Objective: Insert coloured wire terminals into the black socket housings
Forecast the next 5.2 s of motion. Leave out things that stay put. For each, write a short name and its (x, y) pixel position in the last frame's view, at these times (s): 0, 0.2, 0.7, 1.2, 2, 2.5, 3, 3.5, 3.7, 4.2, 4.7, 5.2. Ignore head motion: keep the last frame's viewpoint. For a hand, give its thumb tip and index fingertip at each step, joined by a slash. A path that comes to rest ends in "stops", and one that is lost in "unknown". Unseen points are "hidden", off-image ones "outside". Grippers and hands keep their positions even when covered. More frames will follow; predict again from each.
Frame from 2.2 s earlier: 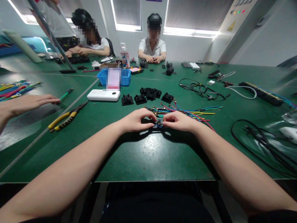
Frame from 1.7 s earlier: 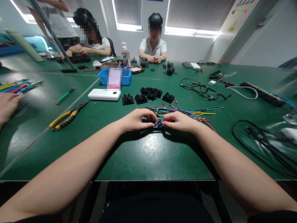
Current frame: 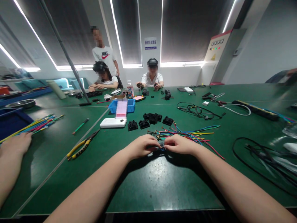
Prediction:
left hand: (156, 151)/(162, 148) (156, 150)/(163, 149) (157, 150)/(163, 149) (157, 151)/(163, 148) (158, 151)/(162, 150) (158, 151)/(162, 151) (162, 152)/(162, 145) (161, 155)/(163, 145) (159, 153)/(163, 144) (161, 156)/(162, 141) (160, 151)/(161, 137) (160, 152)/(162, 140)

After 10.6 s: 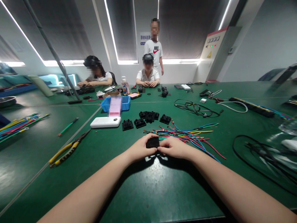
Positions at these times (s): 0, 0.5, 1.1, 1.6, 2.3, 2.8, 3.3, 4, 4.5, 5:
right hand: (159, 150)/(164, 155) (159, 150)/(165, 156) (158, 150)/(164, 157) (161, 150)/(165, 158) (161, 151)/(164, 158) (160, 150)/(165, 157) (160, 152)/(167, 156) (160, 151)/(168, 153) stops

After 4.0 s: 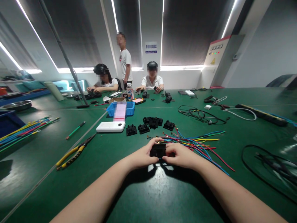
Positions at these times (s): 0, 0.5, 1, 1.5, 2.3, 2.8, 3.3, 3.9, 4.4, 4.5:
black socket housing: (158, 151) (159, 148) (159, 148) (159, 149) (159, 151) (159, 155) (159, 156) (160, 158) stops
left hand: (157, 162)/(164, 141) (161, 160)/(163, 139) (158, 159)/(163, 142) (159, 159)/(164, 143) (163, 159)/(165, 147) (163, 160)/(164, 152) (161, 161)/(162, 152) (161, 156)/(162, 153) stops
right hand: (164, 159)/(172, 161) (163, 156)/(172, 159) (163, 155)/(171, 159) (163, 157)/(172, 160) (164, 156)/(173, 161) (165, 157)/(171, 161) (169, 158)/(163, 158) stops

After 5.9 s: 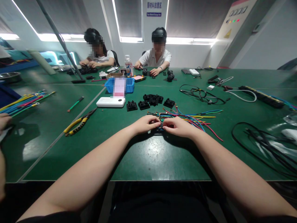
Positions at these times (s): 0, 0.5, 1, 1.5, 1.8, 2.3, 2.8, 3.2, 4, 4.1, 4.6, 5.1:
left hand: (161, 124)/(161, 125) (162, 126)/(162, 125) (161, 126)/(162, 124) (163, 136)/(164, 128) (163, 134)/(164, 128) (163, 130)/(164, 129) (162, 130)/(164, 128) (163, 130)/(164, 128) (158, 131)/(162, 122) stops

